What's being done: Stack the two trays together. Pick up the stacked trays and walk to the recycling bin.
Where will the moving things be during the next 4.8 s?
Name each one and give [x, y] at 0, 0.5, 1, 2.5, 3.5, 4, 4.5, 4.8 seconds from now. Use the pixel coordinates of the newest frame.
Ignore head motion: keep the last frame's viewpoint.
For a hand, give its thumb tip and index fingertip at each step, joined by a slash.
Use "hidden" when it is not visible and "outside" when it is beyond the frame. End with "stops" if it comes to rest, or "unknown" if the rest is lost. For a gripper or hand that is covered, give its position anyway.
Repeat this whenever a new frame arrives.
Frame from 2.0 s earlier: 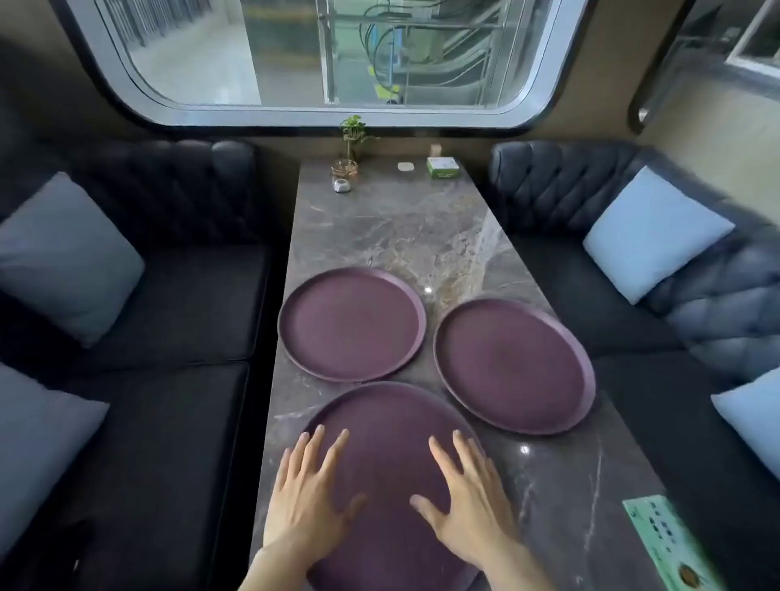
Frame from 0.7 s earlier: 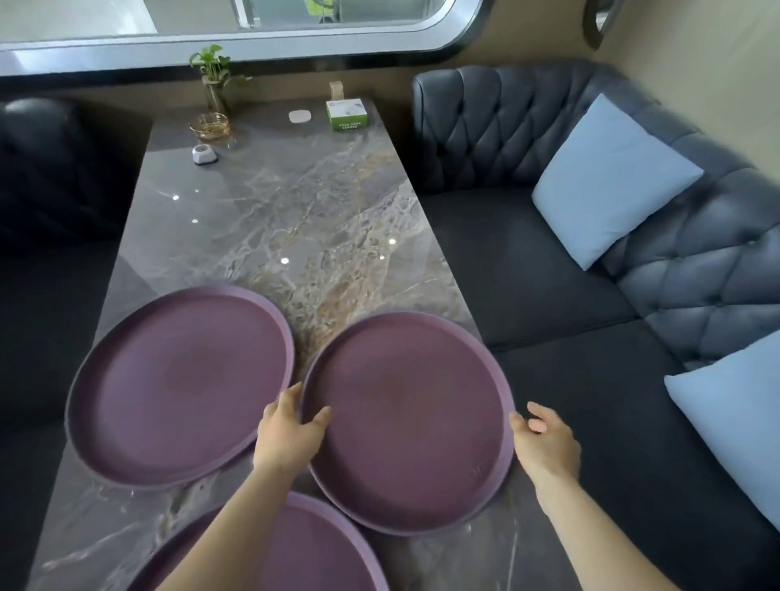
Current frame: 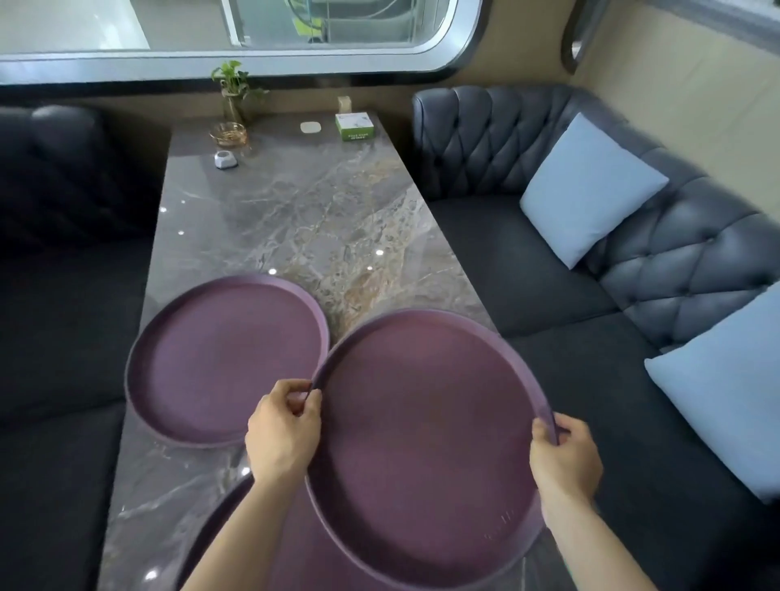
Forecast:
round purple tray: [227, 358] [227, 358] [227, 358] [239, 368] outside outside outside outside
round purple tray: [429, 448] outside outside [309, 518] hidden hidden hidden hidden
left hand: [313, 392]/[310, 386] outside/[161, 573] [169, 590]/[179, 567] [136, 414]/[126, 383] outside outside outside outside/[153, 585]
right hand: [541, 421]/[551, 421] outside/[436, 576] outside/[452, 567] [334, 335]/[359, 329] outside outside stops

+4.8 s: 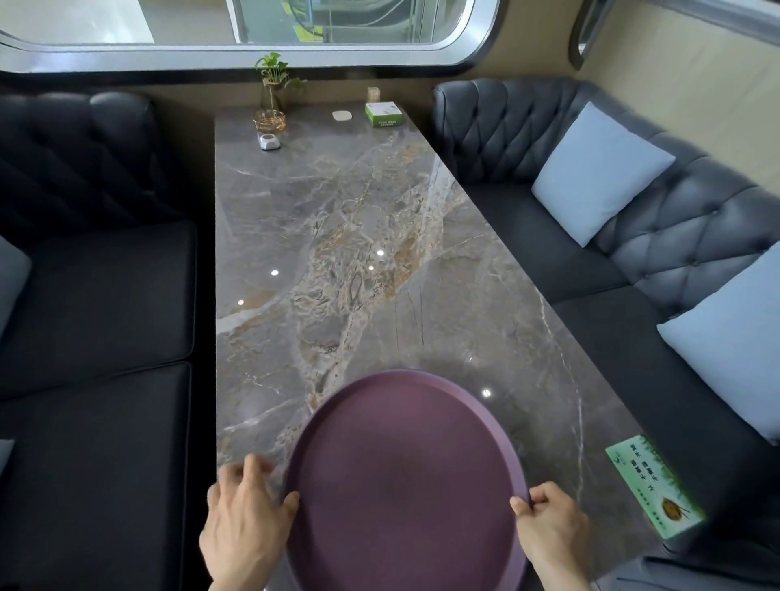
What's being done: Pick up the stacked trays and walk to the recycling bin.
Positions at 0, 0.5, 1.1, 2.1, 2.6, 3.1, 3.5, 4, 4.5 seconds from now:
round purple tray: [406, 487] [393, 464] [437, 192] hidden hidden hidden hidden hidden hidden
left hand: [301, 490]/[275, 472] [293, 455]/[267, 457] [245, 145]/[204, 92] outside unknown
right hand: [514, 500]/[523, 506] [489, 434]/[512, 432] [629, 132]/[657, 125] unknown

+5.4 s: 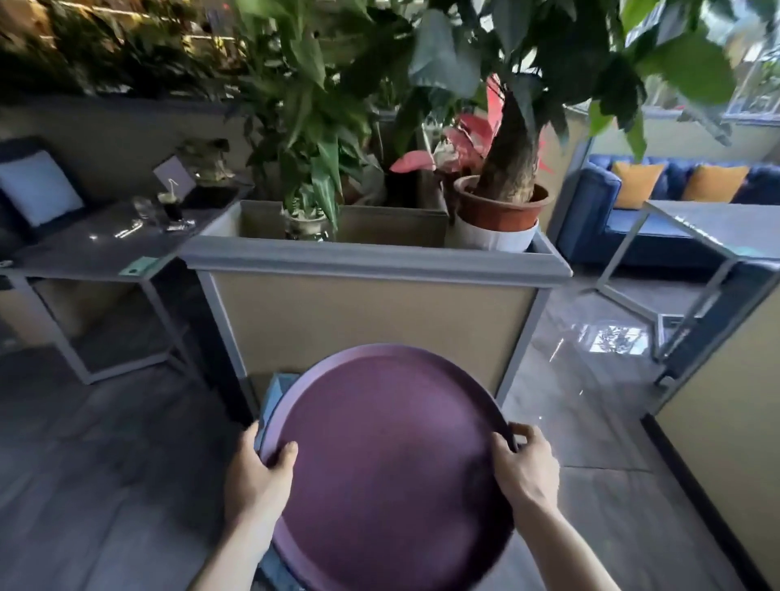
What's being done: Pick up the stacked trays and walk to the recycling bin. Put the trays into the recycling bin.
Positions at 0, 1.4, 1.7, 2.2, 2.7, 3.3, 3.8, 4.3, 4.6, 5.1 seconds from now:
round purple tray: [388, 472] [373, 483] stops
left hand: [291, 444]/[261, 424] [304, 457]/[296, 466] [306, 457]/[297, 466] [306, 458]/[296, 465] [307, 460]/[298, 460] [306, 464]/[295, 461] [307, 463]/[297, 461] [308, 466]/[299, 462] [318, 473]/[296, 462] [339, 478]/[289, 460]
right hand: [496, 437]/[504, 429] [455, 466]/[456, 451] [454, 465]/[456, 448] [458, 465]/[453, 458] [454, 463]/[454, 455] [457, 464]/[454, 452] [458, 467]/[456, 454] [460, 468]/[458, 454] [452, 473]/[462, 452] [450, 484]/[470, 466]

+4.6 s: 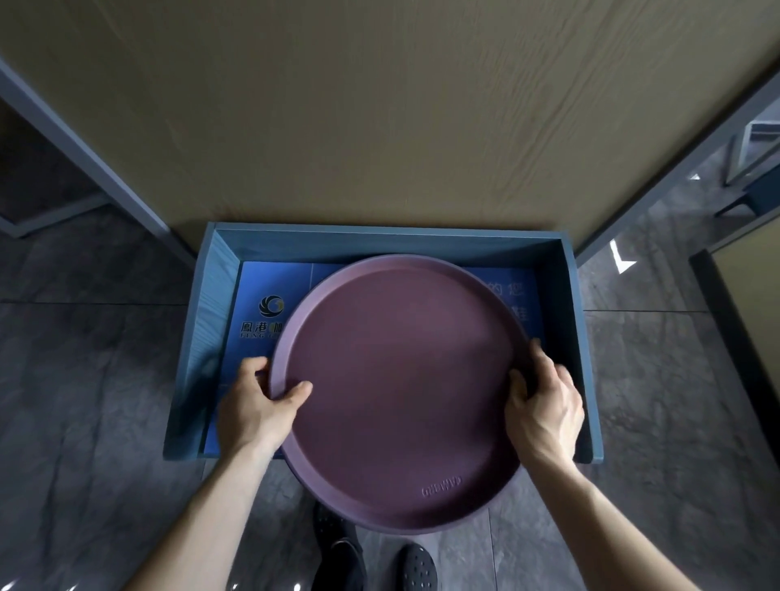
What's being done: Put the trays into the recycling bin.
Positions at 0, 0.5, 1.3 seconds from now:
left hand: [307, 381]/[270, 363] [341, 389]/[258, 364] [360, 393]/[341, 342]
right hand: [520, 372]/[537, 340] [514, 387]/[548, 361] [468, 385]/[482, 341]

